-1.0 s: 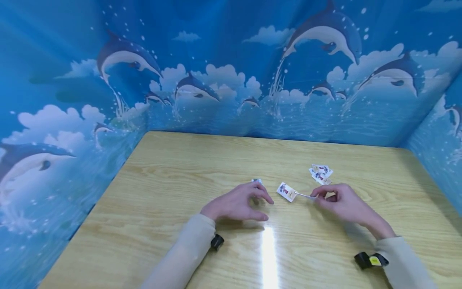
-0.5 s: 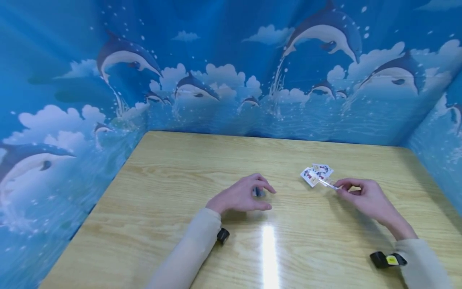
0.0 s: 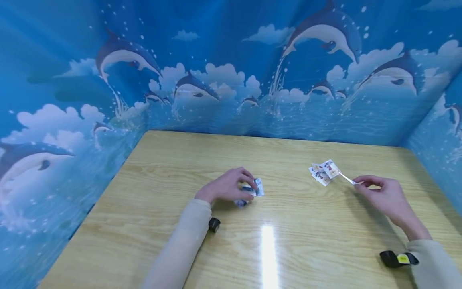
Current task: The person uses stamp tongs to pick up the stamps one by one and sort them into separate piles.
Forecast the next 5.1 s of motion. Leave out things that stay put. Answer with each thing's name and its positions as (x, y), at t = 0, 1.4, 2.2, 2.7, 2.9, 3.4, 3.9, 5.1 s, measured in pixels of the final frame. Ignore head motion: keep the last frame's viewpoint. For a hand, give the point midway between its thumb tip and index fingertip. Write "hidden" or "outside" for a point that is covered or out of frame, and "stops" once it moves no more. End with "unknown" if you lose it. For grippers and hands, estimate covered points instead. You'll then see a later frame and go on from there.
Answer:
metal stamp tongs: (348, 179) (349, 175) (346, 185) (329, 185) (320, 185) (301, 186) (291, 188) (270, 189)
right hand: (355, 183) (354, 180) (352, 190) (333, 189) (326, 189) (308, 191) (297, 191) (277, 192)

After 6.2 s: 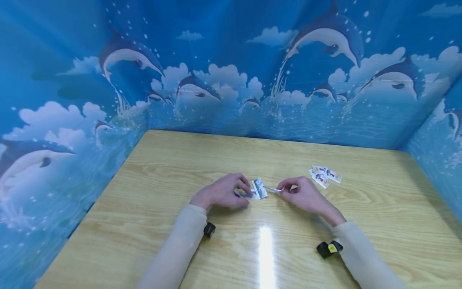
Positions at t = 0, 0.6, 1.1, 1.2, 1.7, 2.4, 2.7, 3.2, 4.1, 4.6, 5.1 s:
metal stamp tongs: (274, 189) (276, 178) (270, 170) (270, 170) (263, 166) (258, 165) (265, 168) (271, 182) (274, 192) (274, 192) (279, 185)
blue and white stamp: (260, 189) (262, 176) (257, 166) (257, 165) (252, 163) stops
blue and white stamp: (251, 195) (251, 195) (251, 195) (251, 195) (251, 195) (251, 195) (251, 195) (251, 195) (251, 195) (259, 193) (263, 185)
left hand: (249, 201) (248, 205) (248, 205) (248, 205) (248, 205) (248, 205) (248, 205) (248, 205) (248, 205) (249, 205) (235, 207)
right hand: (280, 193) (282, 183) (276, 173) (276, 172) (267, 169) (264, 167) (270, 170) (277, 183) (281, 192) (281, 192) (287, 186)

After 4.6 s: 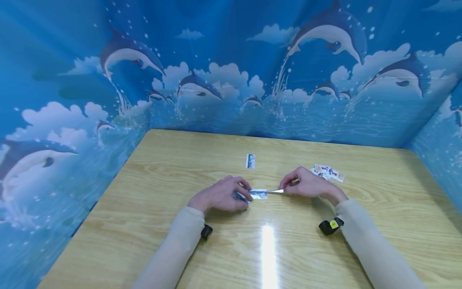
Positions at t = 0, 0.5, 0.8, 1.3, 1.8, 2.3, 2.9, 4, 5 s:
metal stamp tongs: (275, 191) (281, 185) (279, 176) (276, 166) (273, 163) (271, 167) (265, 187) (252, 195) (255, 192)
blue and white stamp: (258, 194) (261, 185) (259, 173) (261, 161) (259, 157) (257, 161) stops
left hand: (250, 205) (236, 207) stops
right hand: (282, 192) (288, 185) (286, 178) (283, 169) (280, 167) (277, 170) (271, 188) (258, 196) (262, 193)

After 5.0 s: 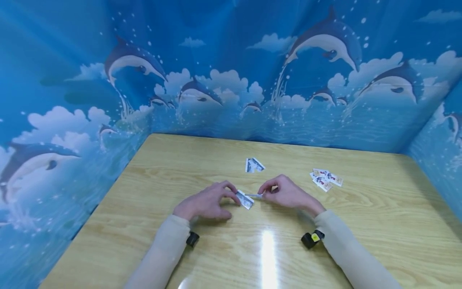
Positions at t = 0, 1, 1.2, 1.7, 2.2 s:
metal stamp tongs: (255, 195) (266, 169) (266, 168) (267, 169) (277, 172)
blue and white stamp: (245, 200) (254, 168) stops
left hand: (235, 212) (241, 194) (239, 190) (237, 186) (236, 191)
right hand: (262, 196) (272, 171) (272, 170) (272, 172) (284, 175)

